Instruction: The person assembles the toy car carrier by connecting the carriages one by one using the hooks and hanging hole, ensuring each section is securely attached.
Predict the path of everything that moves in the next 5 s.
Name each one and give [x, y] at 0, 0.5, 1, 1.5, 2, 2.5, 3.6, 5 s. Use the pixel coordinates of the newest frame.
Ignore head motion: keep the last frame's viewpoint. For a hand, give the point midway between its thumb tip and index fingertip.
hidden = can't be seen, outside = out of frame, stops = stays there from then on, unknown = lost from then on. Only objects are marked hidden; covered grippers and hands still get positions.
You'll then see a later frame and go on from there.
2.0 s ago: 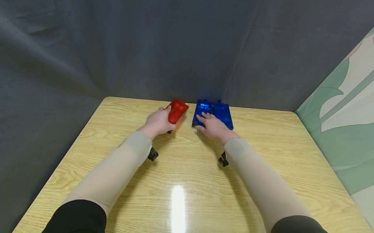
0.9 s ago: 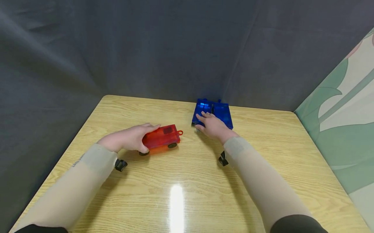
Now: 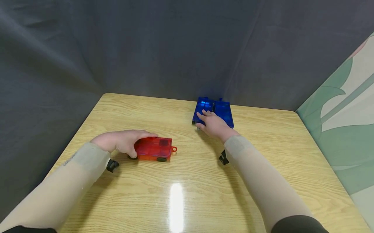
blue toy carriage: [203, 111] [203, 111] [203, 111] [202, 114] [201, 122] [200, 122] [193, 128] [199, 155]
blue toy carriage: [224, 114] [224, 114] [224, 114] [224, 114] [225, 122] [223, 127] stops
left hand: [150, 145] [149, 146] [156, 146] [161, 147] stops

